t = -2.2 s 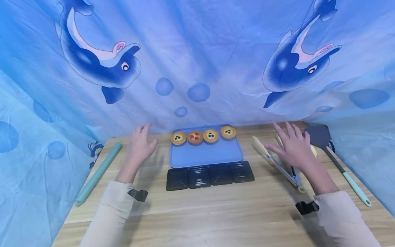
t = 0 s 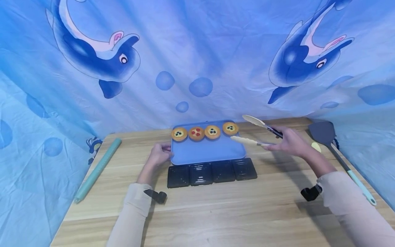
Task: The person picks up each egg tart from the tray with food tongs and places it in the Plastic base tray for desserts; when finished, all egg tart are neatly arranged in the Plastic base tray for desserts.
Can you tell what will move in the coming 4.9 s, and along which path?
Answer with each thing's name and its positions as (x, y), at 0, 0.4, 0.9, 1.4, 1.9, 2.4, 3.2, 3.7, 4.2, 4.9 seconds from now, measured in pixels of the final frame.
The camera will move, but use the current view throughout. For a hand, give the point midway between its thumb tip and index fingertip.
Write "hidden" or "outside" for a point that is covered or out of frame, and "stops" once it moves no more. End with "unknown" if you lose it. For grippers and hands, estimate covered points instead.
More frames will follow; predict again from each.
metal food tongs with cream tips: (267, 135) (255, 129) (252, 128) (250, 128) (250, 126) (251, 123) (264, 132) (271, 144) (271, 160) (271, 162)
egg tart with blueberries: (230, 128) (230, 128) (230, 128) (230, 128) (229, 125) (228, 124) (236, 134) (242, 146) (244, 163) (245, 166)
right hand: (266, 137) (254, 129) (251, 127) (249, 129) (249, 126) (250, 123) (264, 133) (272, 146) (272, 161) (272, 164)

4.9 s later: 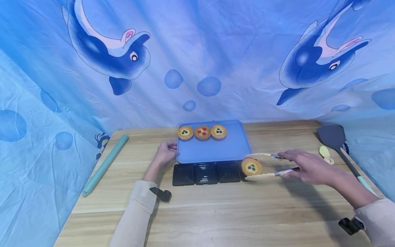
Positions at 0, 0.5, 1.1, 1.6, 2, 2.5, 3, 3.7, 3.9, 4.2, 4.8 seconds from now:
metal food tongs with cream tips: (278, 165) (279, 163) (270, 143) (251, 129) (241, 127) (239, 132) (238, 132) (240, 127) (241, 126) (242, 126) (248, 133)
right hand: (280, 166) (281, 164) (269, 144) (248, 129) (239, 127) (237, 132) (237, 132) (238, 128) (240, 126) (241, 127) (248, 133)

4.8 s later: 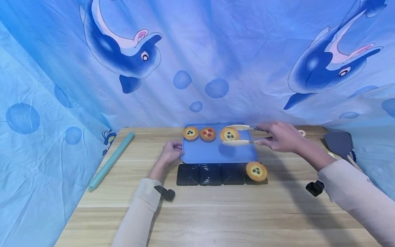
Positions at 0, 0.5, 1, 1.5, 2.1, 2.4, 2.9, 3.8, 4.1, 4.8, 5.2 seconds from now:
metal food tongs with cream tips: (254, 135) (261, 142) (265, 155) (260, 165) (259, 166) (261, 164) (264, 158) (249, 133) (241, 129) (231, 130) (229, 132)
egg tart with blueberries: (230, 136) (234, 144) (236, 158) (234, 169) stops
right hand: (254, 135) (262, 144) (264, 157) (260, 167) (258, 168) (261, 165) (264, 160) (248, 134) (239, 129) (229, 129) (227, 132)

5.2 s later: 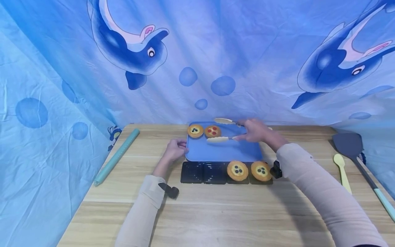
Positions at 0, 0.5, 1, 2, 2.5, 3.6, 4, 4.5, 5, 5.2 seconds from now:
metal food tongs with cream tips: (235, 131) (233, 132) (233, 131) (238, 129) (242, 141) (241, 161) (241, 164) (240, 162) (241, 154) (240, 146)
egg tart with red berries: (213, 132) (213, 132) (212, 132) (215, 129) (217, 143) (215, 166) (215, 169) stops
right hand: (232, 130) (230, 132) (231, 131) (237, 128) (242, 142) (241, 162) (240, 165) (239, 162) (240, 155) (238, 148)

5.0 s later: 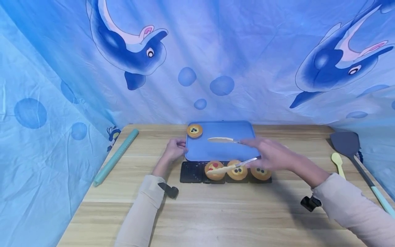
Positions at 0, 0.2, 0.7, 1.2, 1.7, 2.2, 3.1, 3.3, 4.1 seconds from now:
metal food tongs with cream tips: (240, 153) (239, 145) (229, 131) (219, 126) (215, 128) (213, 130) (215, 125) (217, 128) (217, 151)
egg tart with blueberries: (194, 131) (194, 131) (194, 131) (194, 131) (194, 131) (194, 130) (194, 125) (194, 129) (192, 154)
right hand: (239, 154) (237, 147) (227, 130) (216, 125) (211, 129) (209, 131) (211, 126) (212, 129) (215, 151)

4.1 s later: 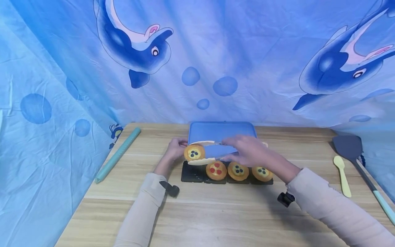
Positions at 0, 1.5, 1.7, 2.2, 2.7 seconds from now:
metal food tongs with cream tips: (220, 151) (219, 161) (233, 154) (292, 152) (294, 160)
egg tart with blueberries: (194, 154) (193, 170) stops
right hand: (218, 151) (217, 163) (231, 156) (292, 153) (293, 168)

